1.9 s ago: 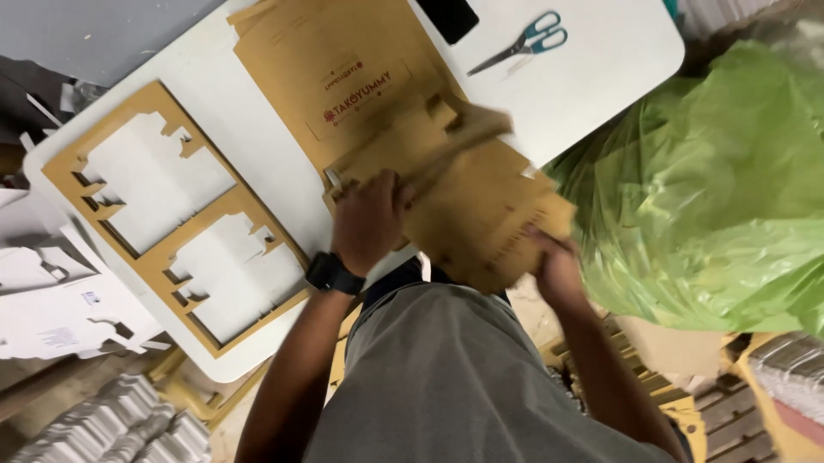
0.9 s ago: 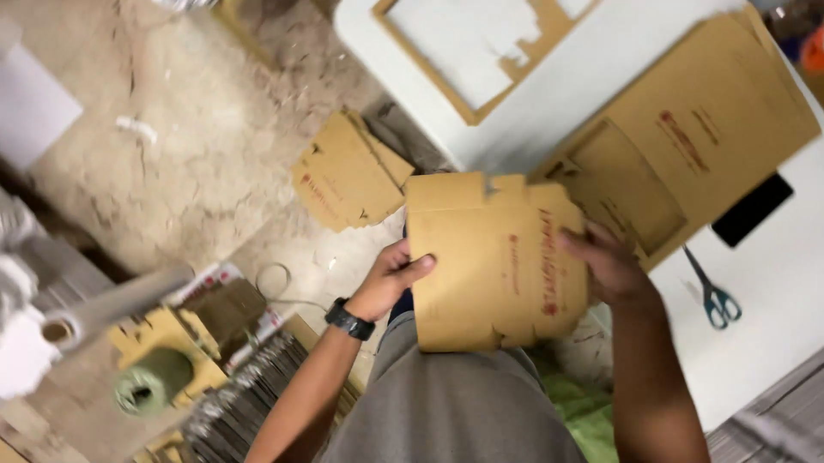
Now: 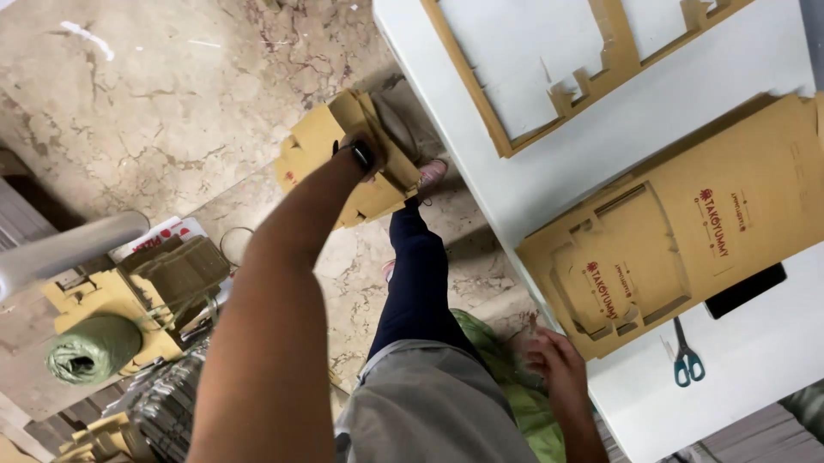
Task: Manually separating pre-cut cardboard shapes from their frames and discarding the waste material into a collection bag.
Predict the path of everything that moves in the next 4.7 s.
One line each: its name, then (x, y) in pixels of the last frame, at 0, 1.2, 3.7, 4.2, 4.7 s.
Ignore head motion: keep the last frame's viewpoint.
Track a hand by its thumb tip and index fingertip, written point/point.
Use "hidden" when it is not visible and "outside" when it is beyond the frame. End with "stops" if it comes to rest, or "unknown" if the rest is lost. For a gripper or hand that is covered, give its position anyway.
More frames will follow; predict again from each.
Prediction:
brown printed die-cut cardboard sheets: (680, 229) (704, 232) outside (662, 223) (660, 227)
left hand: (379, 178)/(378, 167) (602, 264)/(593, 232) (647, 330)/(637, 313) (585, 248)/(576, 234) (575, 257)/(568, 214)
right hand: (540, 337)/(537, 329) (557, 302)/(569, 294) outside (709, 307)/(693, 317) (588, 341)/(601, 344)

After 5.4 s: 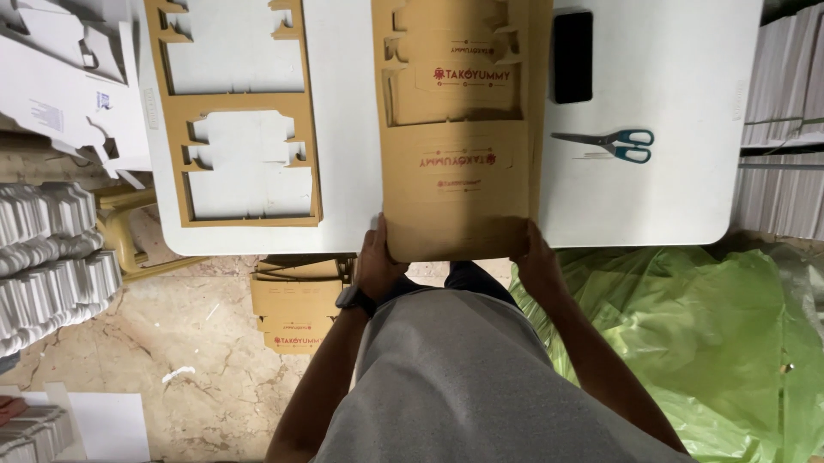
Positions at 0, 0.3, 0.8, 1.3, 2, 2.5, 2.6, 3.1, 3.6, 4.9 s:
left hand: (408, 262)/(380, 213) (404, 248)/(382, 216) (406, 231)/(393, 233) (405, 229)/(393, 237) (415, 222)/(403, 234) (401, 251)/(404, 241) (397, 251)/(403, 248) (422, 259)/(403, 266) (422, 244)/(419, 257) (410, 243)/(412, 249)
right hand: (512, 257)/(528, 221) (512, 260)/(530, 218) (518, 240)/(529, 219) (407, 235)/(422, 230) (416, 229)/(423, 233) (403, 237)/(421, 246) (410, 232)/(429, 241) (446, 224)/(462, 237) (447, 255)/(471, 253) (444, 237)/(462, 241)

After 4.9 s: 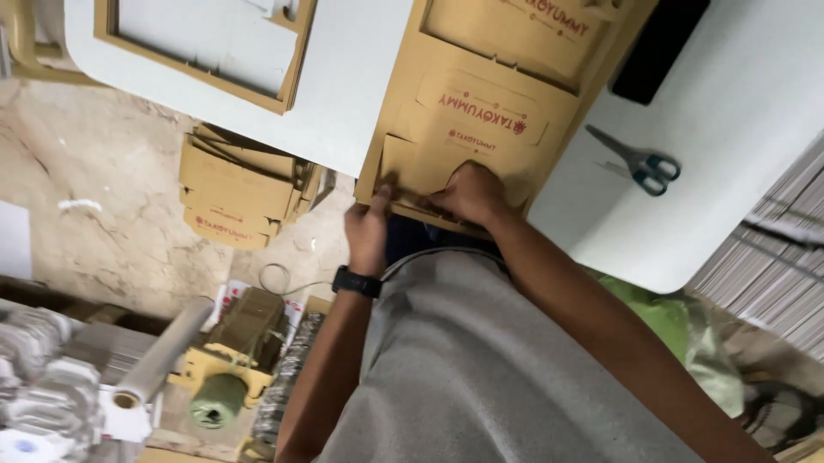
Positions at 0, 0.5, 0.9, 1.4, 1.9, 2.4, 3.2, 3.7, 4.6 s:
left hand: (386, 184)/(386, 190) (393, 181)/(377, 174) (389, 182)/(377, 178) (397, 189)/(388, 177) (485, 211)/(533, 157) (486, 196)/(555, 160) (492, 192)/(541, 147) (402, 101)/(385, 75) (427, 60)/(407, 77)
right hand: (427, 194)/(445, 206) (533, 227)/(539, 234) (516, 223)/(511, 231) (521, 226)/(512, 233) (501, 221)/(494, 225) (512, 229)/(504, 231) (519, 214)/(512, 231) (498, 218)/(498, 234) (428, 74)/(439, 106)

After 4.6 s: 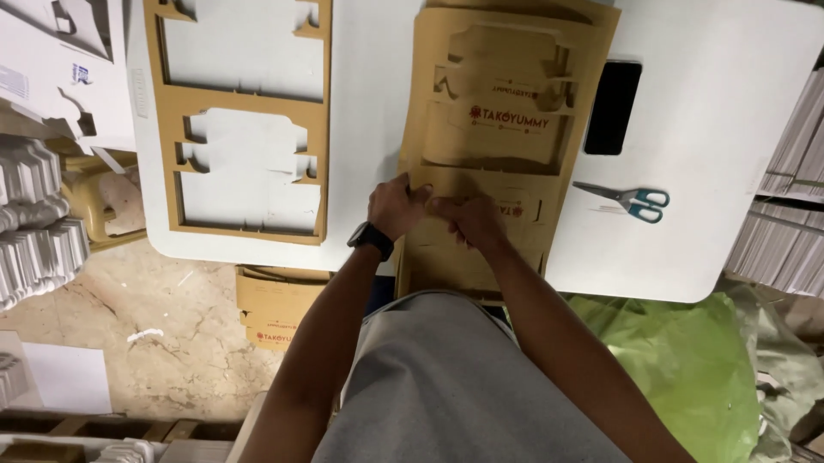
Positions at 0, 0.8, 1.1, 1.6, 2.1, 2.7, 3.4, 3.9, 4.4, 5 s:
left hand: (424, 188)/(412, 202) (441, 217)/(425, 218) (428, 182)/(406, 197) (430, 202)/(409, 211) (410, 217)/(398, 210) (419, 222)/(408, 214) (420, 249)/(407, 240) (430, 249)/(416, 238) (422, 230)/(410, 230) (449, 221)/(420, 211)
right hand: (429, 204)/(444, 221) (445, 220)/(451, 231) (435, 201)/(445, 225) (436, 193)/(447, 213) (426, 219)/(439, 245) (420, 225)/(438, 246) (421, 230)/(434, 246) (436, 256)/(449, 266) (442, 248)/(446, 257) (440, 209)/(446, 237)

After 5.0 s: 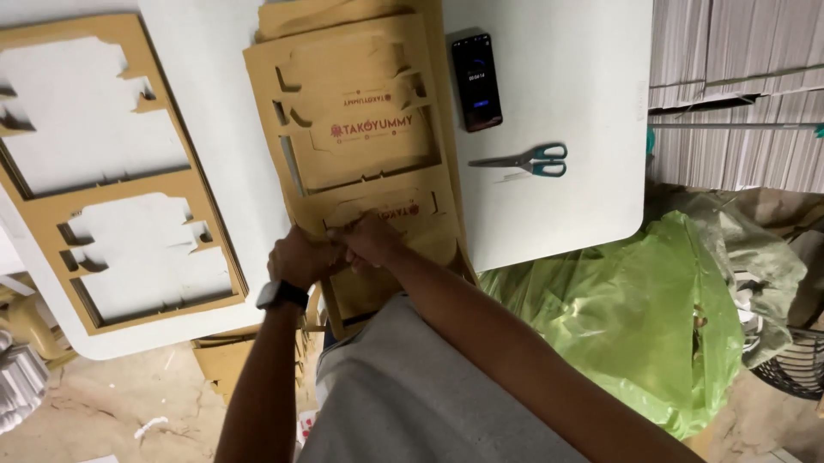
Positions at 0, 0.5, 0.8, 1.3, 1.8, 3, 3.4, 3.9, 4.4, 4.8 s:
right hand: (328, 231)/(345, 256) (344, 235)/(350, 240) (339, 216)/(352, 228) (465, 123)/(464, 117) (461, 69)/(463, 33) (443, 213)/(457, 194) (438, 213)/(460, 196) (444, 199)/(462, 187) (505, 139)/(512, 132) (501, 110)/(510, 99)

